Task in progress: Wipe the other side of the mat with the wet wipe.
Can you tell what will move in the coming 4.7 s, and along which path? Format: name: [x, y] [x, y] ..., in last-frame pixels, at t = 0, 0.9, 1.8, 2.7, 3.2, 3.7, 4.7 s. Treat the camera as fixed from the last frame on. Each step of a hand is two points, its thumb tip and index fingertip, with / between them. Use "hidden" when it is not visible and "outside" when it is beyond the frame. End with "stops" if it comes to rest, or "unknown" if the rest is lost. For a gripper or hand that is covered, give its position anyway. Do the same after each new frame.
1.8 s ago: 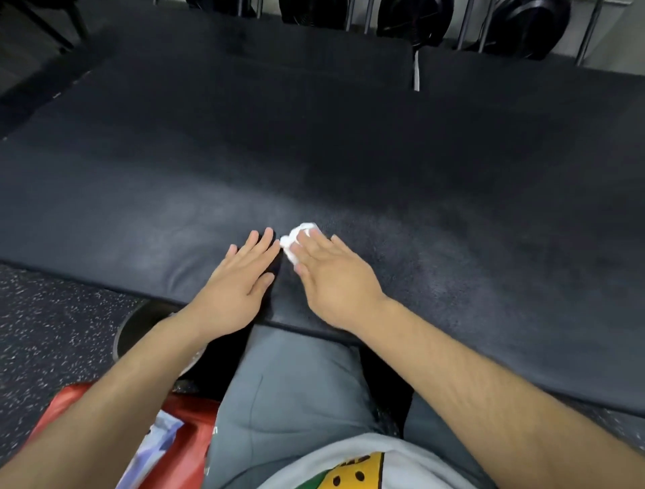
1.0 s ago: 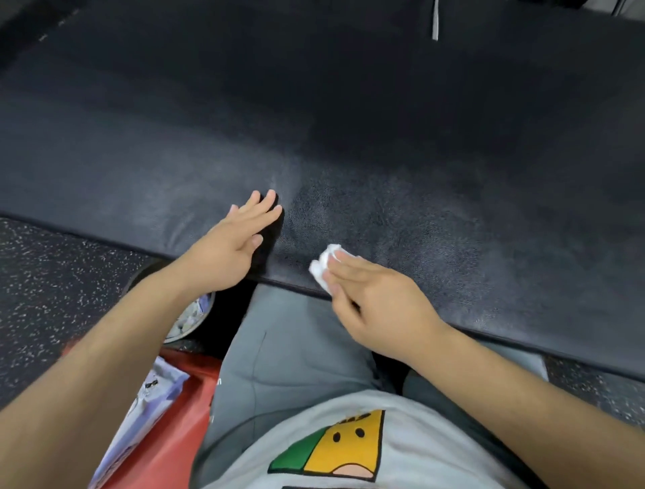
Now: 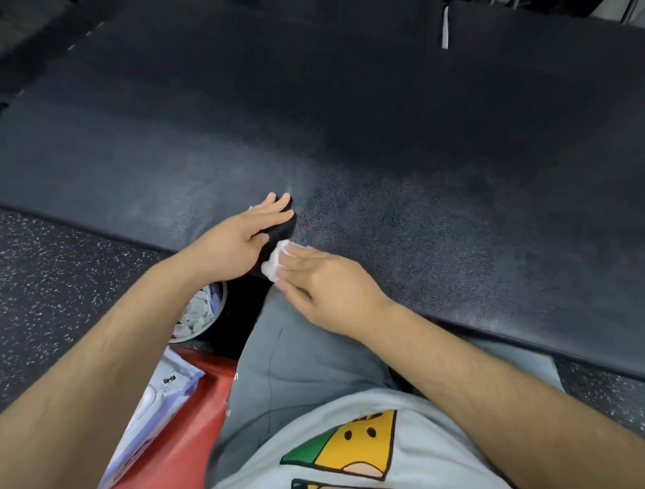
white wet wipe: [277, 259] [392, 212] [437, 206] outside [481, 218] [522, 257] [394, 220]
black gym mat: [380, 134] [410, 123] [419, 118] [456, 85] [421, 125] [430, 136] [432, 152]
left hand: [256, 235]/[289, 210] [284, 253]/[333, 195] [305, 248]/[365, 193] [426, 235]/[506, 191] [316, 246]/[371, 207] [302, 264]/[359, 228] [343, 282]/[388, 227]
right hand: [285, 279]/[281, 279] [466, 266]/[373, 203] [524, 270]/[426, 208] outside [532, 303]/[469, 227] [578, 337]/[514, 248] [388, 254]/[373, 241]

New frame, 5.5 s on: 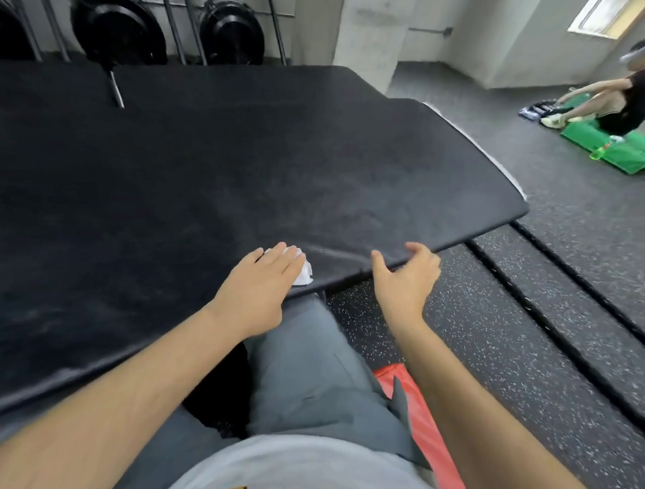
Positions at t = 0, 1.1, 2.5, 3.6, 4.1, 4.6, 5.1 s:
white wet wipe: [299, 268] [428, 224] [149, 326] [139, 375] [132, 368] [126, 366] [165, 296]
black gym mat: [151, 197] [250, 193] [222, 204] stops
left hand: [264, 303]/[292, 261] [403, 249]/[432, 214] [171, 359]/[162, 301] [115, 429]/[119, 382] [71, 381]/[98, 337] [98, 345]/[115, 323] [82, 350]/[122, 312]
right hand: [375, 254]/[405, 247] [466, 203]/[464, 198] [144, 331]/[123, 297] [152, 384]/[144, 390] [159, 367]/[150, 379] [142, 363]/[142, 381] [184, 297]/[176, 308]

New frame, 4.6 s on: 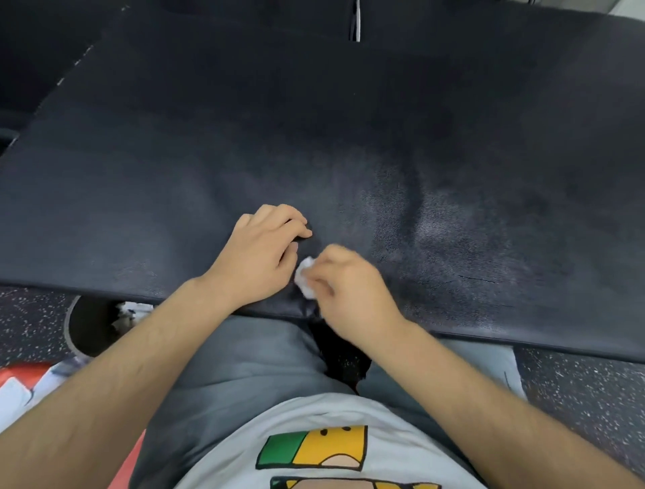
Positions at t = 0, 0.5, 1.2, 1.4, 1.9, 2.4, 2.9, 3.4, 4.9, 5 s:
white wet wipe: [305, 276] [350, 230] [368, 199] [341, 217] [331, 170] [341, 182] [345, 148] [319, 145] [319, 109] [342, 91]
left hand: [288, 246]/[305, 235] [280, 245]/[313, 227] [314, 198]/[317, 181] [316, 200]/[311, 161] [301, 188]/[311, 159] [310, 182]/[308, 170] [322, 154]/[323, 133] [316, 156]/[316, 139] [318, 159]/[305, 95] [319, 158]/[309, 99]
right hand: [318, 281]/[312, 295] [364, 238]/[355, 245] [389, 216]/[372, 212] [354, 230]/[342, 222] [343, 173]/[335, 179] [362, 203]/[346, 200] [368, 173]/[348, 167] [332, 167]/[315, 162] [338, 127]/[327, 125] [359, 110]/[348, 106]

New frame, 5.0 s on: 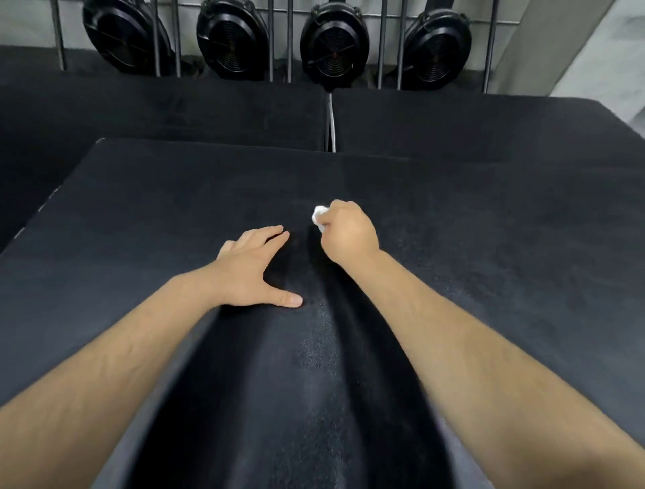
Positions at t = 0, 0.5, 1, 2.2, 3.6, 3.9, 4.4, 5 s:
white wet wipe: [321, 217] [322, 212] [290, 202] [309, 173] [322, 169] [305, 158] [278, 155] [249, 155]
left hand: [301, 300]/[287, 229] [306, 265]/[296, 206] [291, 259]/[277, 193] [298, 236]/[283, 174] [297, 230]/[278, 171] [295, 227]/[279, 171] [274, 219]/[251, 171] [261, 217]/[241, 164]
right hand: [339, 233]/[328, 231] [338, 228]/[329, 230] [309, 211]/[298, 212] [318, 191]/[307, 185] [328, 181]/[322, 182] [305, 172]/[298, 165] [279, 171]/[272, 167] [251, 169]/[250, 176]

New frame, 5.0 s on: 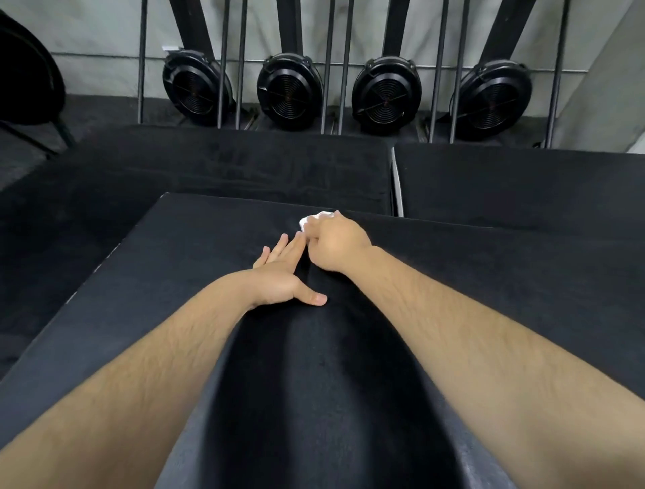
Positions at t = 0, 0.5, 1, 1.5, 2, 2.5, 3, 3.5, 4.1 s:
white wet wipe: [314, 222] [333, 232] [312, 264] [340, 260] [319, 300] [336, 313] [315, 358] [317, 379] [323, 384]
left hand: [327, 299]/[306, 233] [327, 298]/[302, 232] [318, 299]/[307, 237] [315, 319]/[303, 260] [306, 328]/[304, 267] [303, 375]/[297, 304] [300, 378]/[303, 311] [294, 382]/[303, 314] [292, 423]/[290, 360]
right hand: [315, 238]/[313, 245] [338, 238]/[330, 246] [312, 287]/[304, 286] [352, 280]/[337, 281] [336, 325]/[322, 327] [345, 334]/[327, 331] [322, 386]/[313, 381] [319, 401]/[303, 388] [331, 411]/[312, 409]

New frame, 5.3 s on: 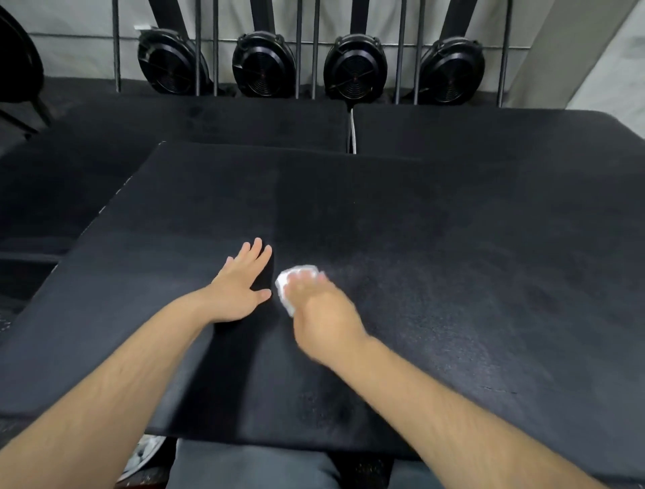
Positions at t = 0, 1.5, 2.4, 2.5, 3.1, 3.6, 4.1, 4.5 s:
white wet wipe: [295, 285] [273, 304] [289, 336] [308, 320] [301, 364] [328, 379] [339, 405] [309, 423]
left hand: [267, 288]/[268, 245] [253, 316]/[267, 278] [244, 342]/[259, 308] [251, 351]/[273, 319] [266, 371]/[279, 333] [264, 369]/[279, 333] [247, 383]/[261, 341] [243, 383]/[263, 343]
right hand: [310, 317]/[287, 294] [272, 339]/[256, 303] [309, 359]/[274, 332] [329, 344]/[298, 320] [329, 398]/[293, 371] [360, 417]/[317, 392] [375, 426]/[327, 417] [340, 440]/[307, 437]

